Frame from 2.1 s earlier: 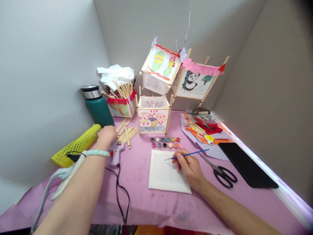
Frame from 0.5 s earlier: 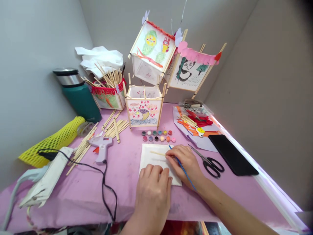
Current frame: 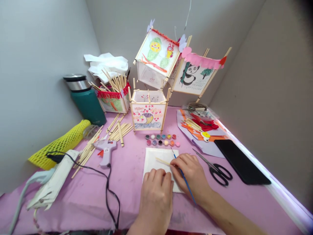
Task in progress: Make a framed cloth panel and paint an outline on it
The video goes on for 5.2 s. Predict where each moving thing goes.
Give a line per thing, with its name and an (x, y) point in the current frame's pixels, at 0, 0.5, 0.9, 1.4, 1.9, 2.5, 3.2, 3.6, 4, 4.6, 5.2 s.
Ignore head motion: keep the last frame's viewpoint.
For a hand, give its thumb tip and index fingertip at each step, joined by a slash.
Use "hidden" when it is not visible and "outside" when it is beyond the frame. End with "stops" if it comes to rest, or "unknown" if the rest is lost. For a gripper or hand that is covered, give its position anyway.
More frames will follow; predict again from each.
blue paintbrush: (182, 174) (184, 177) (184, 177) (183, 177) (183, 178) (183, 177) (202, 174) (203, 170) (198, 172) (187, 176) (184, 171)
left hand: (169, 181)/(173, 180) (170, 183)/(173, 179) (170, 183)/(173, 174) (172, 183)/(173, 171) (173, 183)/(173, 172) (173, 183)/(173, 168) (173, 183)/(173, 171) (153, 173)/(157, 167) (150, 173)/(154, 165) (151, 175)/(154, 168) (151, 175)/(154, 168)
right hand: (174, 165)/(172, 168) (175, 167)/(173, 169) (174, 167)/(173, 169) (175, 167)/(173, 170) (175, 167)/(173, 170) (175, 167)/(173, 170) (188, 161)/(182, 158) (187, 165)/(185, 164) (183, 165)/(177, 161) (179, 166)/(175, 165) (177, 162)/(173, 162)

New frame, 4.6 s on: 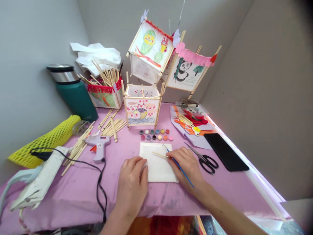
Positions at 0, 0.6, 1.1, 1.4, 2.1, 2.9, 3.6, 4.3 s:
blue paintbrush: (179, 166) (176, 162) (184, 158) (167, 146) (147, 144) (148, 144) (180, 151) (175, 155)
left hand: (145, 167)/(148, 161) (145, 167)/(148, 161) (145, 166)/(148, 160) (165, 167)/(164, 168) (146, 160)/(146, 159) (147, 161)/(147, 160) (146, 153)/(147, 148) (144, 147)/(146, 145)
right hand: (172, 158)/(167, 157) (170, 154)/(166, 154) (177, 150)/(170, 147) (165, 156)/(162, 138) (168, 147)/(163, 145) (168, 146)/(163, 143) (176, 149)/(169, 147) (171, 156)/(170, 159)

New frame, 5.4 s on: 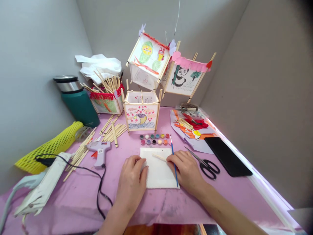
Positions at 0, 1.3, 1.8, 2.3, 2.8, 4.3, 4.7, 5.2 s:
blue paintbrush: (174, 161) (177, 154) (175, 154) stops
thin wooden stick: (164, 160) (138, 166) stops
left hand: (145, 167)/(147, 160) (136, 167)/(142, 159) stops
right hand: (170, 160)/(168, 163) (169, 153)/(168, 156) (168, 153)/(168, 157) (167, 154)/(167, 159) stops

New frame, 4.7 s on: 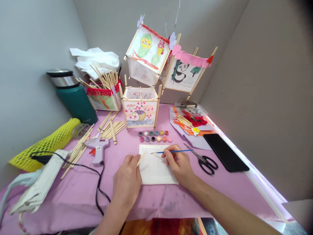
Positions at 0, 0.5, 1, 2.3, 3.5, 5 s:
blue paintbrush: (172, 151) (173, 151) (176, 151) (177, 153) (181, 155) (179, 156)
right hand: (166, 152)/(164, 157) (166, 151)/(164, 157) (169, 150)/(169, 155) (170, 151)/(169, 155) (175, 152)/(174, 157) (172, 153)/(172, 158)

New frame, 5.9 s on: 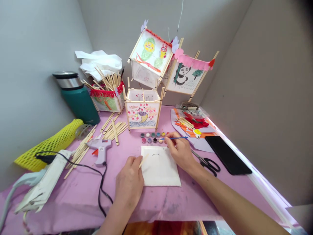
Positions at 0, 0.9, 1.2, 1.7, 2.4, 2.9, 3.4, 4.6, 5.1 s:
blue paintbrush: (172, 138) (171, 138) (171, 138) (171, 138) (179, 139) (187, 154) (181, 155) stops
right hand: (168, 138)/(166, 140) (167, 139)/(165, 140) (167, 138)/(165, 140) (166, 138)/(164, 140) (172, 138)/(171, 141) (181, 154)/(179, 158) (175, 155)/(174, 158) stops

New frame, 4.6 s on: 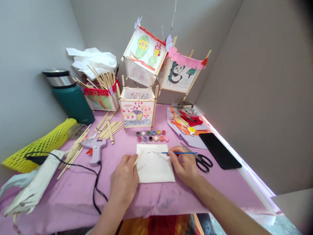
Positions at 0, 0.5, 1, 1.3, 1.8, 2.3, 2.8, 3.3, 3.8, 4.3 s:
blue paintbrush: (177, 153) (175, 153) (176, 153) (177, 153) (177, 154) (176, 154) (176, 154) (178, 154) (183, 151) (164, 135)
right hand: (171, 153)/(169, 156) (170, 153)/(167, 155) (170, 153)/(169, 155) (171, 154)/(170, 156) (171, 154)/(169, 156) (170, 154)/(168, 155) (171, 154)/(169, 157) (173, 154)/(171, 157) (177, 150)/(174, 152) (160, 136)/(158, 139)

